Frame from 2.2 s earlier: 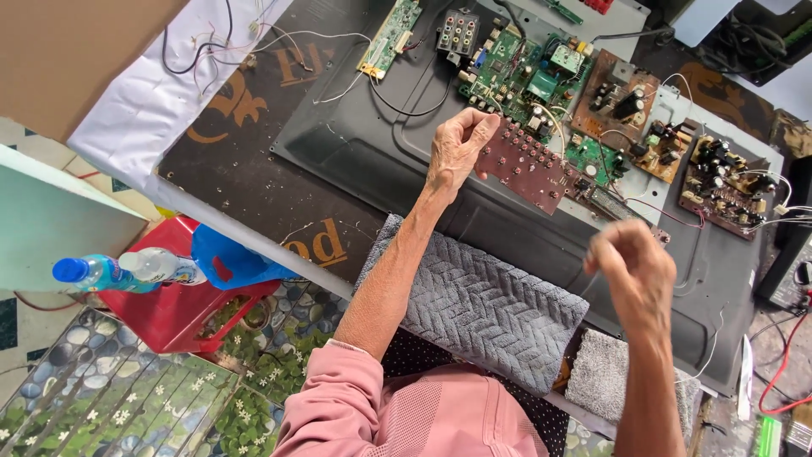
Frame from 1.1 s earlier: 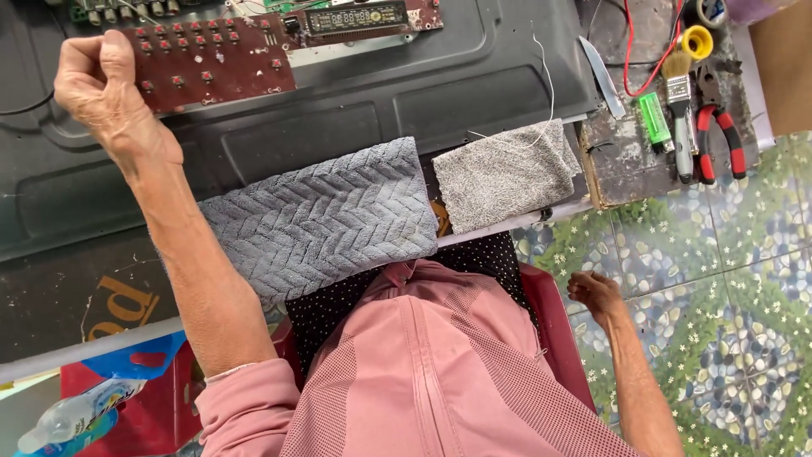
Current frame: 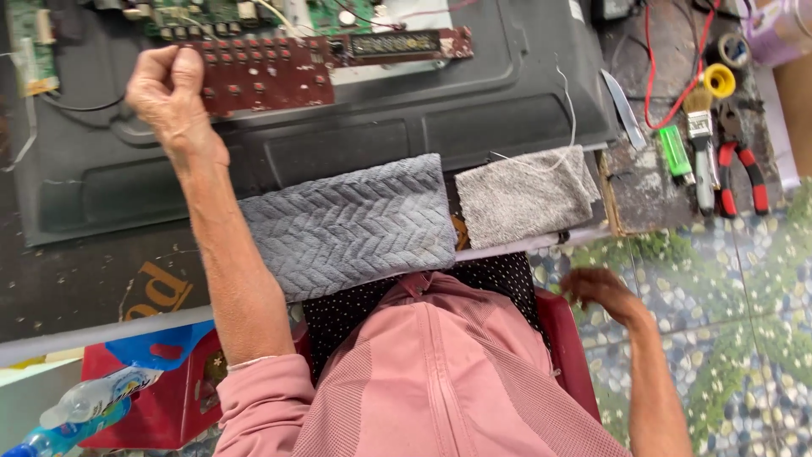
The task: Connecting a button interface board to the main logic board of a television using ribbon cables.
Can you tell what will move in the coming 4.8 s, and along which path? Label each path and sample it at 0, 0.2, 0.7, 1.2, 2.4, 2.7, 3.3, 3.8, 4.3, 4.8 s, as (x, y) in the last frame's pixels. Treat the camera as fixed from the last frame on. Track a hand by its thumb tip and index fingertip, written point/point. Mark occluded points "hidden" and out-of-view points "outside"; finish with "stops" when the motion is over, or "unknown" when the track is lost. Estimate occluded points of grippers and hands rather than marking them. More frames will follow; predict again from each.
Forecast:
maroon button interface board with display strip: (294, 69) (287, 68) (286, 68) (266, 85) (253, 84) (291, 66) (280, 64) (278, 64) (274, 66) (269, 67)
small steel knife blade: (624, 110) (624, 110) (624, 110) (624, 110) (624, 110) (624, 110) (614, 86) (593, 32) (220, 4) (197, 8)
right hand: (574, 289)/(562, 286) (579, 301)/(576, 306) (413, 139)/(414, 137) (180, 35)/(168, 25) (185, 34)/(185, 31) (339, 30)/(344, 31) (613, 86)/(623, 87) (598, 43)/(599, 40) (223, 9)/outside (186, 14)/outside

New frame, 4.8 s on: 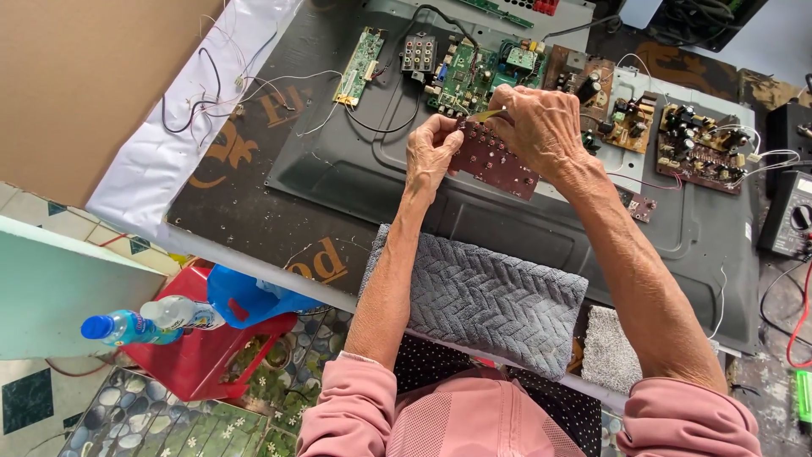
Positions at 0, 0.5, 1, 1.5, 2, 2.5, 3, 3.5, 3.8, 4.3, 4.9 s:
maroon button interface board with display strip: (511, 168) (515, 167) (516, 163) (514, 165) (515, 165) (473, 161) (468, 162) stops
small steel knife blade: (492, 116) (487, 115) (486, 113) (485, 116) (498, 106) (483, 138) (480, 138) stops
right hand: (485, 116)/(499, 113) (484, 113)/(498, 114) (481, 106)/(495, 110) (486, 112)/(488, 116) (502, 109)/(504, 104) (483, 142)/(476, 114) (477, 141)/(468, 115) (477, 142)/(468, 121) (474, 142)/(464, 122) (469, 139)/(464, 121) (468, 138)/(463, 123)

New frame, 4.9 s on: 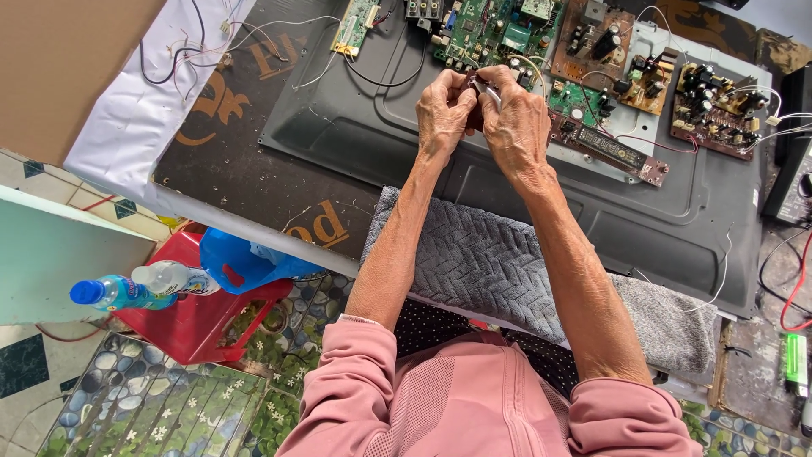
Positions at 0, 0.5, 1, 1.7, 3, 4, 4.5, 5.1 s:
maroon button interface board with display strip: (476, 118) (477, 119) (478, 119) (476, 118) (476, 120) (483, 120) (491, 125) (493, 125)

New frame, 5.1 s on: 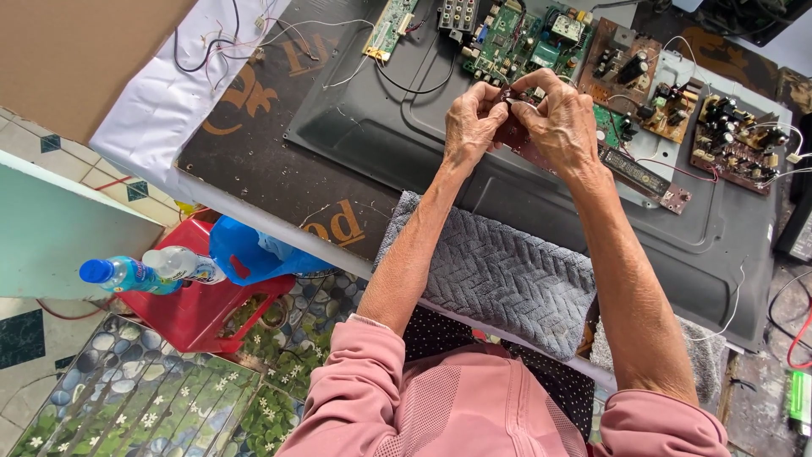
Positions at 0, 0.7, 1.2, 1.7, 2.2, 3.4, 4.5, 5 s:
right hand: (519, 107)/(513, 91) (517, 104)/(512, 90) (512, 87)/(509, 89) (522, 105)/(517, 87) (517, 97)/(514, 91) (514, 89)/(514, 95) (524, 99)/(523, 91) (520, 96)/(520, 90)

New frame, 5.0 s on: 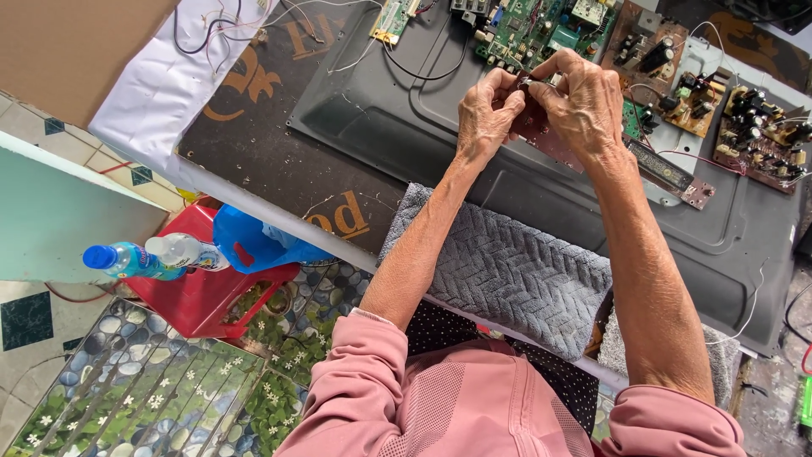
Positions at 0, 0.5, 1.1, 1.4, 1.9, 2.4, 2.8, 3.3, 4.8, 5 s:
maroon button interface board with display strip: (546, 137) (543, 136) (544, 135) (538, 133) (541, 136) (551, 138) (553, 135) (570, 134) (532, 119) (531, 117)
small steel knife blade: (543, 84) (540, 83) (540, 82) (540, 83) (538, 82) (538, 89) (548, 82) (526, 241) (546, 268) (546, 268)
right hand: (536, 86)/(537, 79) (533, 84)/(534, 82) (534, 81)/(538, 76) (533, 83)/(535, 78) (530, 82)/(532, 76) (535, 93)/(532, 78) (547, 82)/(544, 75) (527, 240)/(528, 239) (544, 84)/(544, 80) (541, 89)/(546, 79)

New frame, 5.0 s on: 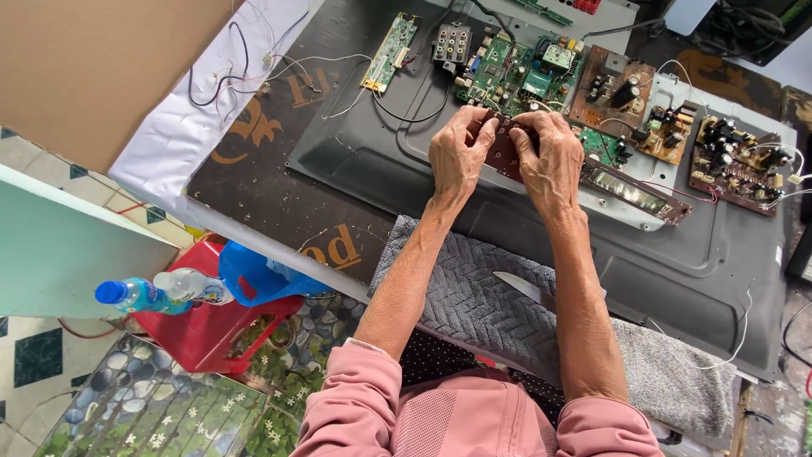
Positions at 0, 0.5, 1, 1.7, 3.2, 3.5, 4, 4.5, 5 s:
maroon button interface board with display strip: (506, 152) (507, 154) (508, 151) (523, 175) (526, 176) (525, 177) (532, 171) (536, 165) (549, 174)
left hand: (496, 123)/(488, 118) (488, 120)/(486, 120) (494, 126)/(497, 113) (493, 125)/(496, 117) (494, 133)/(496, 122) (492, 131)/(496, 120) (500, 136)/(501, 125) (496, 131)/(497, 126) (505, 129)/(496, 135)
right hand: (512, 127)/(516, 118) (513, 130)/(516, 120) (520, 118)/(525, 105) (501, 124)/(500, 118) (503, 122)/(503, 117) (504, 121)/(506, 117) (512, 89)/(513, 99) (566, 156)/(562, 151) outside

